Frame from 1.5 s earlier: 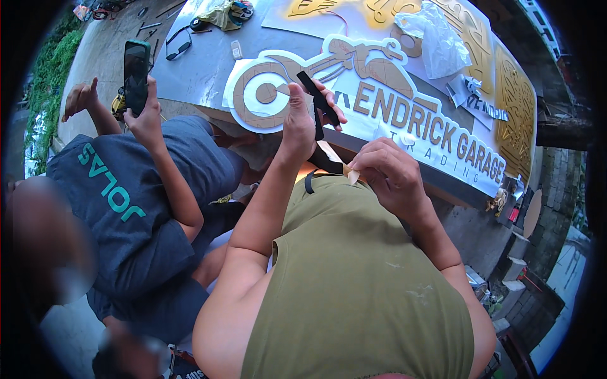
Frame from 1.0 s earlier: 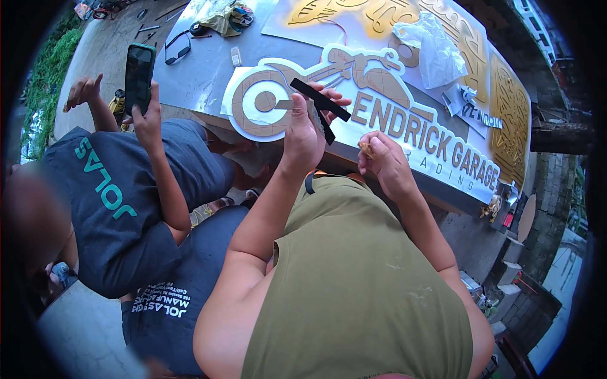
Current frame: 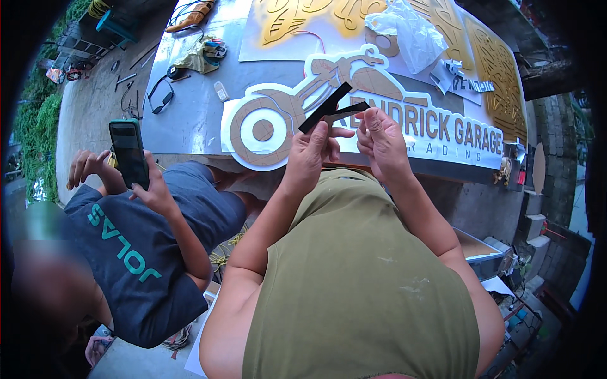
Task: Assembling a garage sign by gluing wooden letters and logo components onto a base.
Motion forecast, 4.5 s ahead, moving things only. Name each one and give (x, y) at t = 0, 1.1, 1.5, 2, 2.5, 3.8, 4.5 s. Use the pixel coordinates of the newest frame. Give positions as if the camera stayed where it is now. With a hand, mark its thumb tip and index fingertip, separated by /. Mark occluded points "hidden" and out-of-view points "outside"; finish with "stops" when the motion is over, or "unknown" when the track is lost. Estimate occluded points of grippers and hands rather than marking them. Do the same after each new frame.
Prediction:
cut-out letter K: (329, 109) (331, 123) (345, 121) (366, 127) (393, 132) (281, 120) (339, 137)
left hand: (322, 121)/(345, 127) (327, 140)/(341, 133) (342, 137)/(352, 134) (363, 141)/(371, 131) (403, 149)/(392, 118) (283, 123)/(286, 122) (338, 140)/(337, 144)
right hand: (370, 112)/(358, 118) (357, 119)/(355, 124) (363, 130)/(363, 134) (373, 133)/(375, 133) (405, 144)/(407, 143) (380, 173)/(381, 178) (438, 186)/(431, 202)

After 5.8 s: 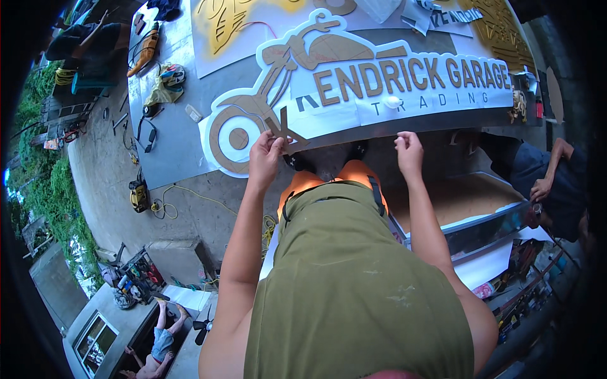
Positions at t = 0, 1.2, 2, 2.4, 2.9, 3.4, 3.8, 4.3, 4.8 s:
cut-out letter K: (284, 131) (307, 96) stops
left hand: (281, 138)/(283, 134) (300, 112)/(297, 107) (302, 111)/(300, 108) stops
right hand: (403, 136)/(402, 134) (323, 113)/(325, 109) (325, 110)/(325, 106) (325, 110)/(325, 106) (325, 110)/(324, 106) (328, 109)/(328, 105) (324, 112)/(325, 108) stops

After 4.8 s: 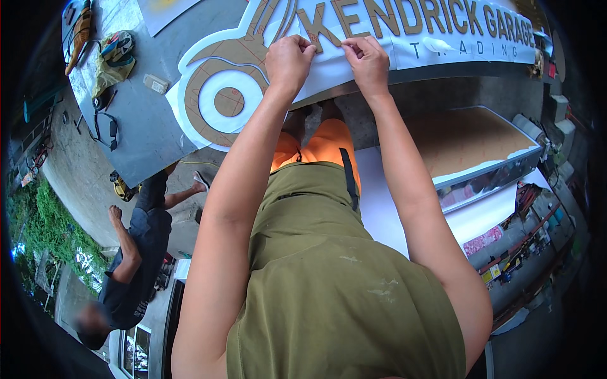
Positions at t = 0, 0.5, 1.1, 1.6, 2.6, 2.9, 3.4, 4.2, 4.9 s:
left hand: (313, 48)/(307, 47) (311, 48)/(304, 40) (311, 49)/(304, 29) (310, 50)/(300, 23) (311, 51)/(303, 24) (311, 51)/(301, 26) (312, 45)/(321, 26) stops

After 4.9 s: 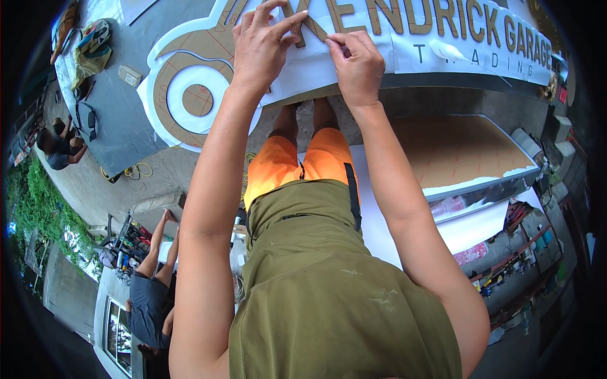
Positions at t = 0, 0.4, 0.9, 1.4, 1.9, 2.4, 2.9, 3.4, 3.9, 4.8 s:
small white glue bottle: (445, 51) (445, 51) (445, 51) (445, 51) (445, 51) (439, 55) (364, 75) (357, 73) (356, 76) (371, 88)

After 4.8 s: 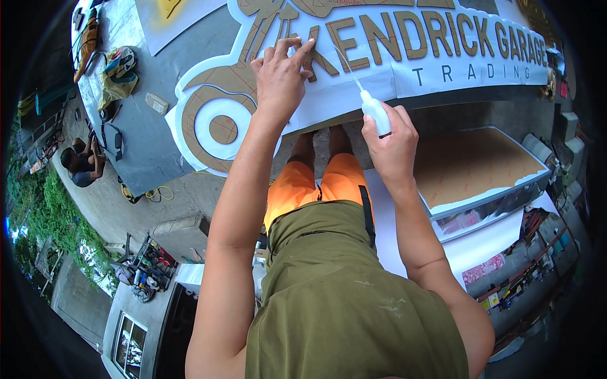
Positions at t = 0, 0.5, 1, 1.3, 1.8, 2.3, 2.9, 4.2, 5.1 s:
small white glue bottle: (376, 115) (366, 93) (364, 94) (362, 95) (363, 99) (392, 107) (396, 115) (417, 116) (431, 118)
left hand: (305, 71)/(313, 42) (308, 74)/(303, 48) (309, 75)/(300, 48) (309, 75)/(300, 47) (310, 75)/(301, 47) (308, 75)/(301, 48) (300, 68)/(313, 39) (319, 64)/(309, 36) (318, 66)/(306, 35)
right hand: (368, 119)/(375, 102) (362, 98)/(368, 80) (360, 99)/(366, 83) (358, 101)/(364, 84) (360, 105)/(365, 88) (386, 112)/(391, 100) (388, 120)/(394, 105) (407, 117)/(415, 102) (420, 119)/(427, 104)

